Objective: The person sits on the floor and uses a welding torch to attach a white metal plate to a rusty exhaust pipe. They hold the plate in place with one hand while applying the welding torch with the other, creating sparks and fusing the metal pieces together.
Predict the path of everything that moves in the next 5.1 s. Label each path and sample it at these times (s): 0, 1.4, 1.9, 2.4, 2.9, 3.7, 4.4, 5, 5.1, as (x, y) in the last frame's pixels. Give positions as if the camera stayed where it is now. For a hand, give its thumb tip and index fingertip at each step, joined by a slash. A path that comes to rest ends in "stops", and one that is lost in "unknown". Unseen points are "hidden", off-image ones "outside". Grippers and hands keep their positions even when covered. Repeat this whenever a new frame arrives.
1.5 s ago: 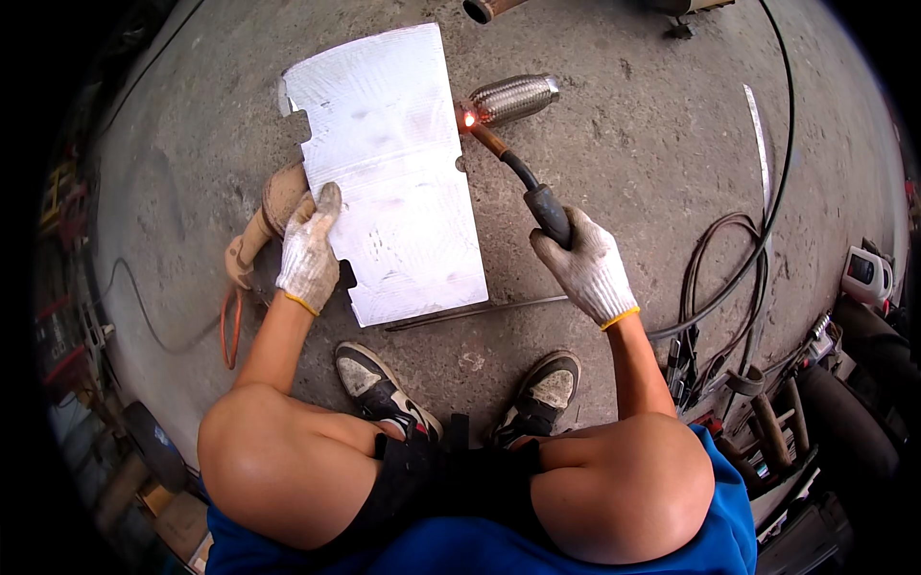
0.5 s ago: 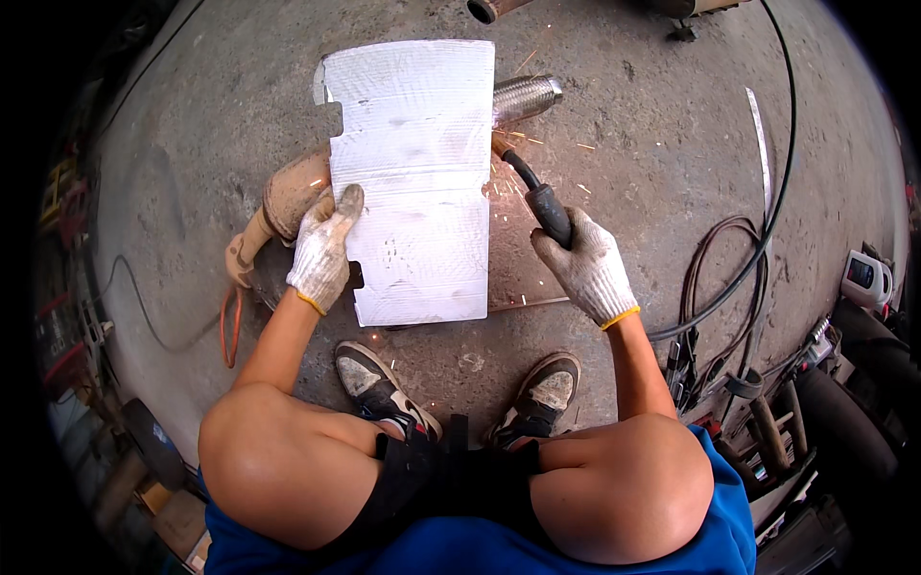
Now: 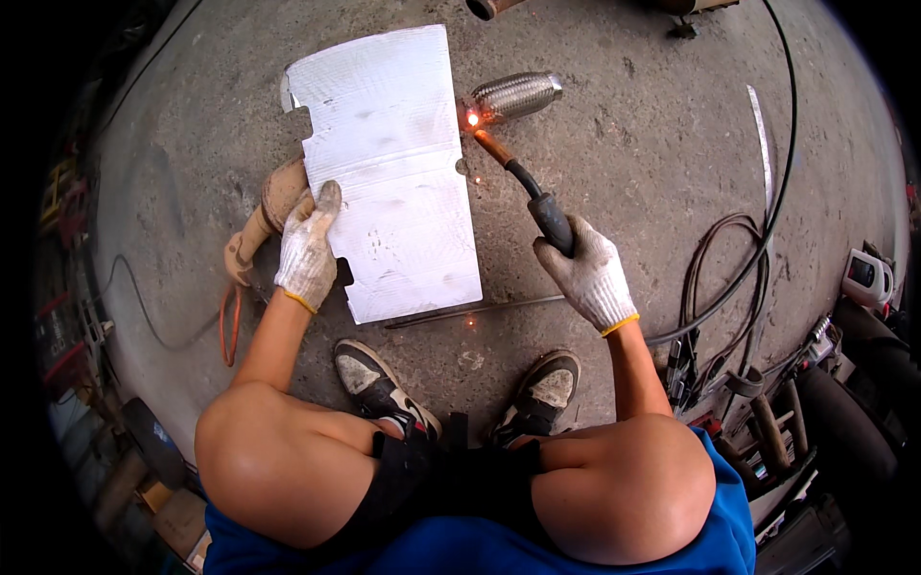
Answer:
white cardboard sheet: (391, 175) (401, 178) (384, 171) (392, 179) (404, 180) (389, 177) (494, 272) (491, 282) (490, 281)
welding torch: (541, 206) (531, 199) (537, 207) (532, 206) (533, 205) (539, 214) (592, 225) stops
left hand: (333, 183)/(340, 176) (343, 188)/(352, 184) (328, 184)/(337, 177) (333, 190)/(341, 181) (348, 192)/(356, 186) (333, 192)/(343, 184) (436, 267)/(435, 267) (448, 275)/(449, 273) (447, 274)/(449, 275)
right hand: (542, 243)/(557, 226) (530, 237)/(550, 226) (538, 245)/(553, 225) (533, 243)/(550, 221) (526, 239)/(544, 228) (542, 248)/(554, 230) (598, 274)/(617, 252) (599, 269)/(619, 242) (598, 268)/(618, 241)

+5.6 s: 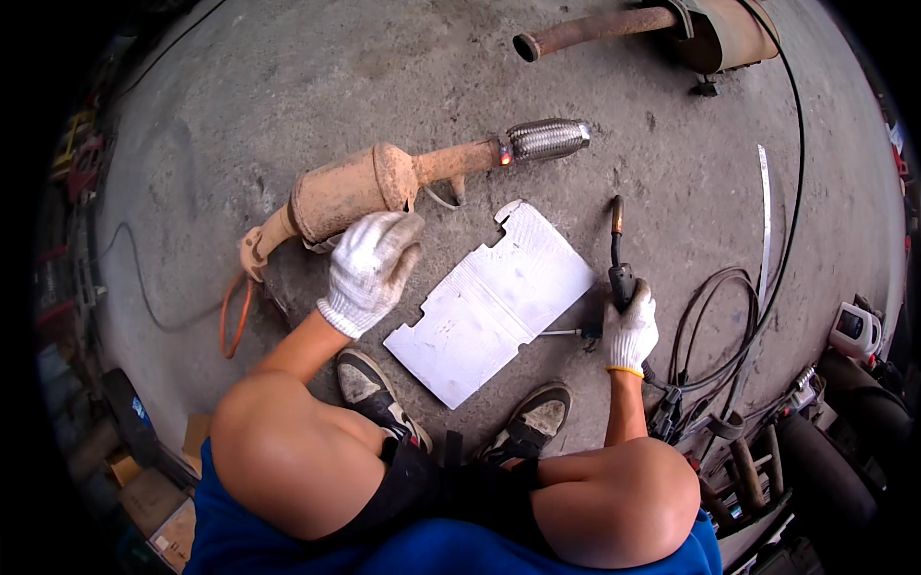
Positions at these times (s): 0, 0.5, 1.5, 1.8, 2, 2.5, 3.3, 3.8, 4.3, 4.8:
welding torch: (620, 277) (615, 281) (615, 282) (614, 283) (610, 283) (614, 284) (609, 282) (622, 273) (594, 283) (597, 264)
rusty exhaust pipe with catalytic converter and flex joint: (378, 184) (377, 181) (375, 174) (377, 165) stops
left hand: (417, 253)/(418, 218) (388, 233)/(378, 154) (384, 212)/(378, 125) (378, 209)/(373, 123) (374, 209)/(372, 121) (374, 205)/(367, 115) (457, 310)/(436, 263) (462, 323)/(444, 260) (478, 330)/(474, 258) (486, 316)/(475, 251)
right hand: (616, 300)/(640, 281) (612, 309)/(641, 282) (615, 309)/(642, 282) (611, 311)/(639, 280) (609, 312)/(637, 281) (611, 311)/(638, 281) (610, 311)/(638, 282) (617, 305)/(648, 275) (595, 313)/(622, 282) (592, 291)/(620, 263)

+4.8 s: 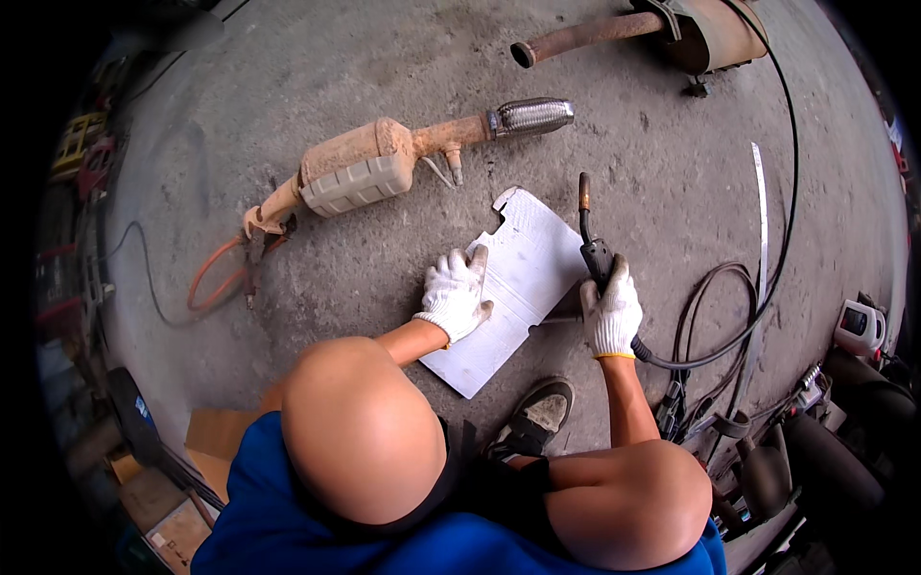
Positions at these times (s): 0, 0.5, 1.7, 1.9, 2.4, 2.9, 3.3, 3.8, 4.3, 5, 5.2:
white cardboard sheet: (507, 290) (505, 286) (373, 170) (364, 138) (378, 166) (395, 168) (403, 176) (431, 168) (438, 170) (399, 165) (397, 169)
welding torch: (596, 256) (594, 237) (584, 241) (551, 235) (553, 235) (549, 224) (545, 217) (546, 217) (548, 215) (547, 225) (546, 224)
left hand: (488, 309)/(478, 245) (490, 314)/(481, 246) (324, 199)/(336, 191) (304, 147)/(316, 148) (329, 193)/(328, 177) (342, 176)/(355, 175) (353, 181)/(364, 178) (385, 169)/(387, 174) (392, 170)/(395, 175) (354, 169)/(362, 169) (349, 173)/(357, 171)
right hand: (592, 282)/(619, 255) (589, 263)/(612, 242) (583, 276)/(603, 247) (552, 266)/(577, 241) (552, 265)/(576, 234) (546, 253)/(568, 222) (543, 242)/(564, 215) (542, 241)/(565, 218) (541, 241)/(565, 222) (544, 248)/(565, 222) (543, 250)/(565, 223)

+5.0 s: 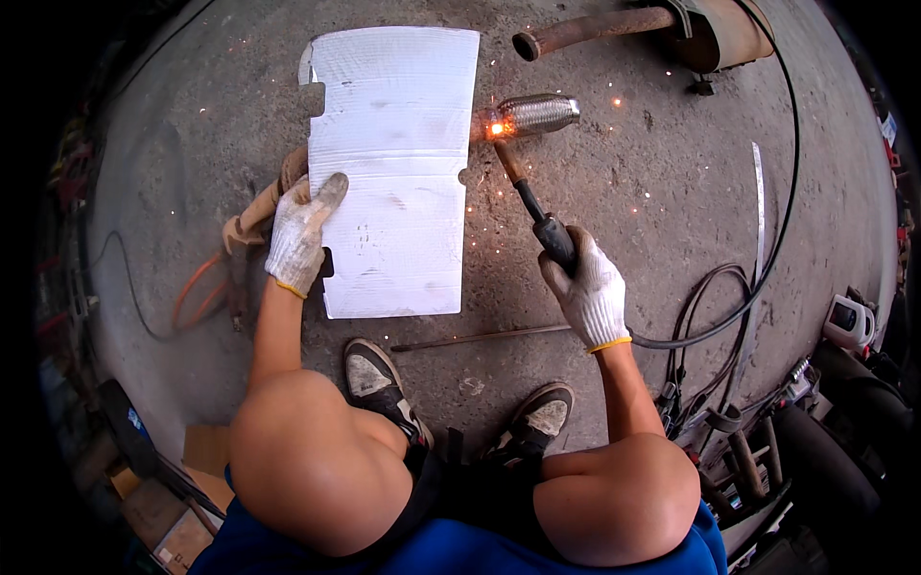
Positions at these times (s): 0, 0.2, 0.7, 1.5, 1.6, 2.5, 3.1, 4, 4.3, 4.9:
white cardboard sheet: (391, 170) (389, 173) (402, 175) (428, 181) (428, 181) (402, 173) (419, 179) (424, 178) (400, 176) (403, 177)
welding torch: (550, 233) (549, 232) (542, 220) (542, 216) (543, 216) (554, 215) (558, 207) (557, 208) (562, 218) (555, 226)
left hand: (342, 177)/(351, 174) (336, 180)/(344, 175) (353, 184)/(360, 178) (377, 191)/(381, 189) (379, 189)/(383, 188) (351, 183)/(359, 177) (369, 185)/(375, 183) (372, 185)/(379, 184) (351, 187)/(359, 181) (354, 189)/(360, 186)
right hand: (547, 258)/(569, 230) (547, 259)/(569, 231) (540, 249)/(565, 224) (539, 246)/(563, 227) (540, 245)/(565, 227) (550, 246)/(572, 226) (550, 236)/(571, 224) (551, 237)/(570, 226) (554, 248)/(572, 232) (547, 255)/(570, 233)

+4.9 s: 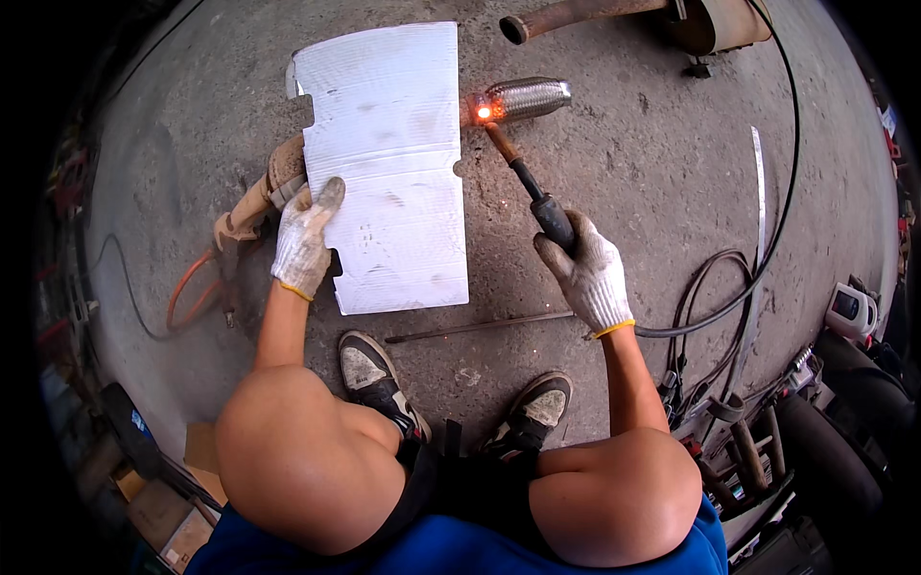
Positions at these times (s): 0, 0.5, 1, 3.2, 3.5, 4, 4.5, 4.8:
white cardboard sheet: (386, 167) (444, 222) (443, 235) (328, 167) (330, 148) (327, 140) (317, 115) (316, 114)
welding torch: (545, 211) (581, 245) (621, 220) (574, 153) (568, 144) (555, 98) (556, 83) (548, 85)
rusty exhaust pipe with catalytic converter and flex joint: (289, 167) (289, 167) (289, 167) (289, 167) (289, 167) (380, 123) (384, 99) (378, 95)
left hand: (335, 182)/(342, 178) (392, 236)/(392, 227) (411, 243)/(413, 240) (273, 187)/(284, 177) (284, 161)/(292, 160) (272, 143)/(276, 142) (261, 108)/(276, 115) (265, 99)/(284, 107)
right hand: (538, 242)/(562, 219) (569, 267)/(589, 244) (612, 252)/(628, 233) (590, 193)/(586, 140) (588, 186)/(586, 132) (585, 136)/(584, 93) (580, 127)/(572, 69) (571, 131)/(563, 68)

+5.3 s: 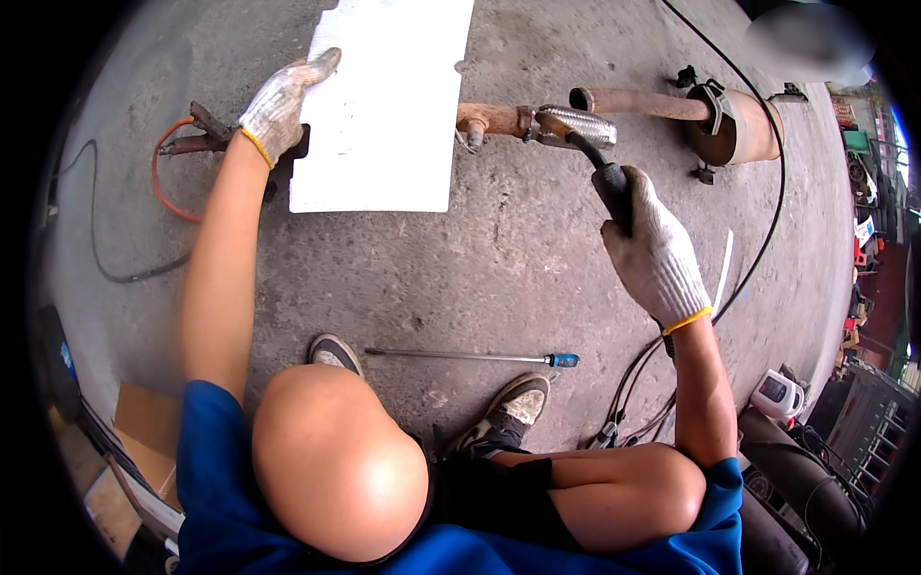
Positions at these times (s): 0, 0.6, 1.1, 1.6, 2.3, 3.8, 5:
white cardboard sheet: (381, 101) (385, 130) (406, 134) (441, 150) (462, 162) (432, 272) (381, 301)
welding torch: (610, 181) (613, 189) (612, 195) (599, 184) (599, 185) (669, 205) (520, 352)
rusty exhaust pipe with catalytic converter and flex joint: (475, 119) (331, 125) stops
left hand: (343, 51)/(348, 64) (336, 109)/(354, 98) (331, 112)/(341, 110) (384, 124)/(392, 126) (403, 134)/(409, 138) (437, 249)/(426, 237) (245, 222)/(231, 207)
right hand: (618, 224)/(626, 173) (627, 232)/(636, 177) (613, 229)/(623, 182) (604, 219)/(612, 180) (598, 216)/(614, 176) (656, 236)/(672, 199) (450, 166)/(435, 135)

